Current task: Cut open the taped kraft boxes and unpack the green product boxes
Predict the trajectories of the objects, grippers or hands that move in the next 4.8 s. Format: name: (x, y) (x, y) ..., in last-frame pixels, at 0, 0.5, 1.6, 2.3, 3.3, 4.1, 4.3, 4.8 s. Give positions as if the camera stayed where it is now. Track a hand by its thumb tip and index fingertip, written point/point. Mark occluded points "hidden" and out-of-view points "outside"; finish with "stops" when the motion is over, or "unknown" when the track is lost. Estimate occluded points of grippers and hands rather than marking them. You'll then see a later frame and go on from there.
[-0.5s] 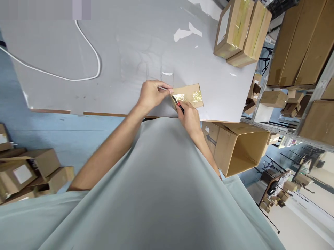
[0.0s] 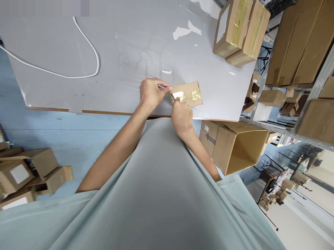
small taped kraft box: (185, 95) (186, 97) (187, 94) (187, 95) (187, 95) (189, 96) (190, 95) (172, 101)
red and black utility knife: (174, 101) (177, 110) (204, 98) (203, 98) (203, 99) (203, 98) (205, 105) (197, 110)
left hand: (172, 88)/(171, 88) (175, 88)/(173, 89) (196, 103)/(198, 92) (198, 103)/(198, 92) (197, 103)/(199, 91) (198, 105)/(198, 92) (197, 105)/(198, 93) (167, 115)/(167, 98)
right hand: (167, 105)/(168, 103) (169, 114)/(171, 111) (202, 97)/(201, 92) (202, 100)/(201, 99) (202, 99)/(200, 97) (205, 102)/(202, 102) (205, 109)/(203, 108) (194, 100)/(193, 104)

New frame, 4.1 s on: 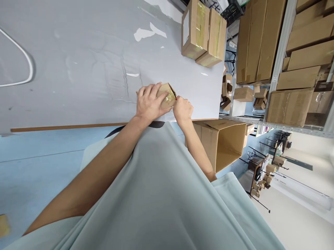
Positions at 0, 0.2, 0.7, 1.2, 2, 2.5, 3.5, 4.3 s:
small taped kraft box: (160, 97) (161, 97) (141, 105) (154, 104) (155, 100) (156, 101) (151, 101) (157, 99)
red and black utility knife: (176, 99) (179, 106) (173, 112) (178, 115) (160, 104) (187, 105) (176, 102) (174, 103)
left hand: (172, 106)/(170, 93) (171, 106)/(170, 94) (138, 121)/(134, 102) (137, 110)/(136, 99) (140, 108)/(139, 93) (139, 107)/(138, 93) (138, 103)/(129, 90) (140, 105)/(143, 86)
right hand: (179, 102)/(176, 103) (180, 109)/(178, 109) (168, 102)/(168, 106) (175, 107)/(174, 112) (149, 104)/(149, 102) (178, 103)/(175, 105) (170, 100)/(168, 98) (170, 101)/(173, 94)

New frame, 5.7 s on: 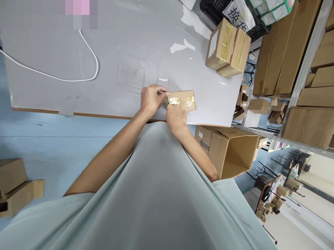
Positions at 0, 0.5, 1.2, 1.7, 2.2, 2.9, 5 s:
red and black utility knife: hidden hidden (187, 119) (200, 106) (197, 101) (198, 109) (204, 107)
left hand: (168, 95)/(170, 94) (167, 96)/(170, 95) (173, 98)/(177, 95) (190, 111)/(194, 102) (191, 110)/(194, 102) (192, 112)/(195, 104) (159, 103)/(155, 106)

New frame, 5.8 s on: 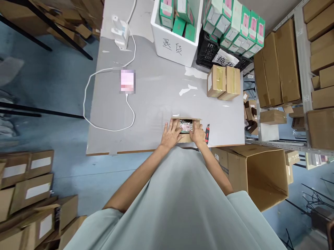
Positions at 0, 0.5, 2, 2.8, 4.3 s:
green product box with pink picture: (186, 126) (186, 126) (187, 123) (190, 127) (225, 113)
left hand: (182, 135)/(183, 130) (169, 129)/(178, 123) (182, 130)/(186, 126) (184, 131)/(189, 120) (204, 111)/(186, 101)
right hand: (190, 130)/(194, 121) (202, 131)/(203, 121) (186, 131)/(185, 122) (196, 112)/(193, 116) (210, 135)/(215, 120)

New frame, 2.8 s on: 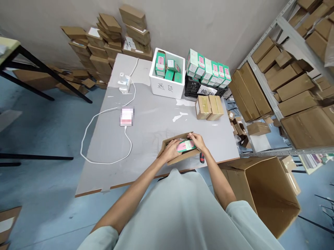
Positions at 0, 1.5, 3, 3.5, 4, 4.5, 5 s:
green product box with pink picture: (185, 146) (209, 128) (220, 130) (216, 125) (223, 124) (218, 123) (220, 124)
left hand: (180, 152)/(184, 142) (195, 130)/(180, 125) (200, 141)/(198, 135) (203, 139)/(189, 126) (204, 141)/(198, 136) (206, 143)/(195, 137) (203, 142)/(194, 139)
right hand: (189, 133)/(187, 137) (203, 149)/(205, 137) (216, 127)/(213, 119) (207, 132)/(205, 125) (211, 132)/(207, 126) (207, 131)/(210, 120) (210, 130)/(210, 121)

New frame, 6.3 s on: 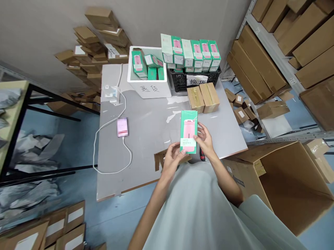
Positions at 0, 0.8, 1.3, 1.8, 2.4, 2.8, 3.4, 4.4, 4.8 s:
green product box with pink picture: (189, 132) (186, 133) (183, 134) (184, 138) (181, 137) (183, 137) (178, 142) (146, 139) (146, 115)
left hand: (185, 148)/(182, 143) (185, 150)/(178, 140) (185, 150)/(179, 143) (180, 154)/(182, 147) (186, 153)/(176, 147) (170, 148)/(178, 146) (153, 144)/(162, 141) (136, 146)/(143, 143) (138, 120)/(141, 121)
right hand: (190, 136)/(196, 122) (186, 138)/(193, 124) (185, 139)/(191, 125) (186, 142)/(192, 125) (181, 141)/(190, 126) (182, 145)/(198, 122) (179, 152)/(188, 136) (149, 135)/(155, 131) (147, 124)/(153, 119)

